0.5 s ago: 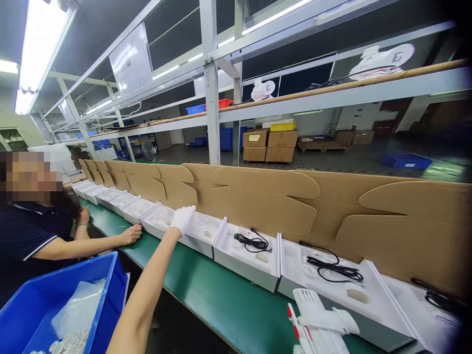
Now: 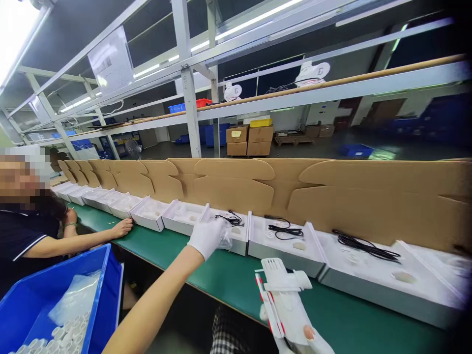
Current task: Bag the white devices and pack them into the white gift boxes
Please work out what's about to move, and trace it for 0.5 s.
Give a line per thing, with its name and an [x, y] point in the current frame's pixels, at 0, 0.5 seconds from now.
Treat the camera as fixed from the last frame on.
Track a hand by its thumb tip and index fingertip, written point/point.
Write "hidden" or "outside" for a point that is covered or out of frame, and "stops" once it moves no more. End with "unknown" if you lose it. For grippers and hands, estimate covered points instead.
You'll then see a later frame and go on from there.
clear plastic bag: [223, 237] [264, 305]
left hand: [220, 227]/[220, 226] [234, 270]/[227, 279]

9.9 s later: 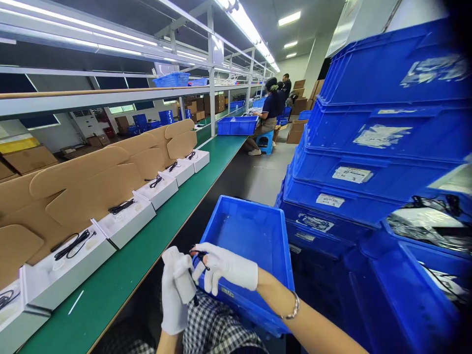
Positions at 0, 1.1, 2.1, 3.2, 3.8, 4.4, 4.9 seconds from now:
white device with black cord: [181, 273] [163, 277] [129, 319] [121, 313] [121, 299] stops
white base plate with red pads: hidden [218, 254] [164, 284] [157, 299] [151, 295] [149, 293] [153, 298]
left hand: [172, 261]/[181, 256] [160, 276]/[174, 272] [104, 323]/[139, 296] [101, 313]/[116, 300] [105, 302]/[107, 296] [109, 298]/[112, 291] [108, 302]/[114, 296]
right hand: [203, 255]/[193, 254] [211, 248]/[212, 255] [161, 289]/[158, 286] [160, 301]/[149, 292] [162, 306]/[141, 292] [167, 301]/[144, 292] unknown

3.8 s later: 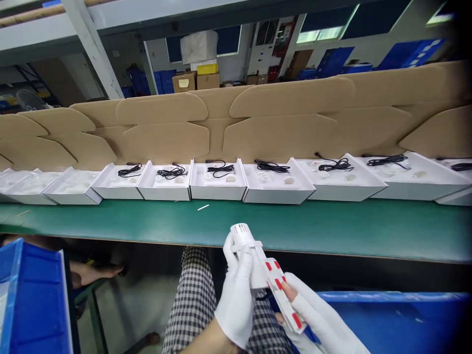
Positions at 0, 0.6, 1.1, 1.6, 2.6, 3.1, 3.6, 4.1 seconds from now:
white device with black cord: [249, 256] [255, 256] [254, 260] [274, 289] [279, 309] [283, 312] [299, 307] [328, 227]
white base plate with red pads: [284, 294] [283, 290] [291, 307] [301, 329] [296, 330] [300, 317] [307, 297] [319, 230]
left hand: [241, 246]/[232, 232] [252, 253]/[245, 238] [250, 255]/[243, 244] [279, 287]/[268, 267] [278, 293]/[282, 283] [279, 289]/[288, 295] [288, 275]/[324, 314] [329, 206]/[352, 238]
right hand: [285, 316]/[282, 285] [295, 321]/[289, 293] unknown

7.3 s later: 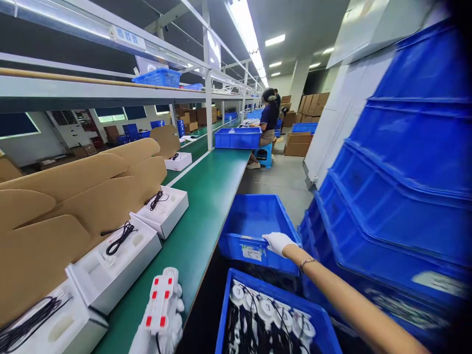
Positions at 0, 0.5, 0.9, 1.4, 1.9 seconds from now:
white device with black cord: [167, 300] [167, 297] outside hidden hidden
white base plate with red pads: [160, 303] [163, 302] outside hidden hidden
blue plastic bin: [258, 231] [249, 248] stops
left hand: [168, 290]/[177, 291] [155, 290]/[180, 294] outside unknown

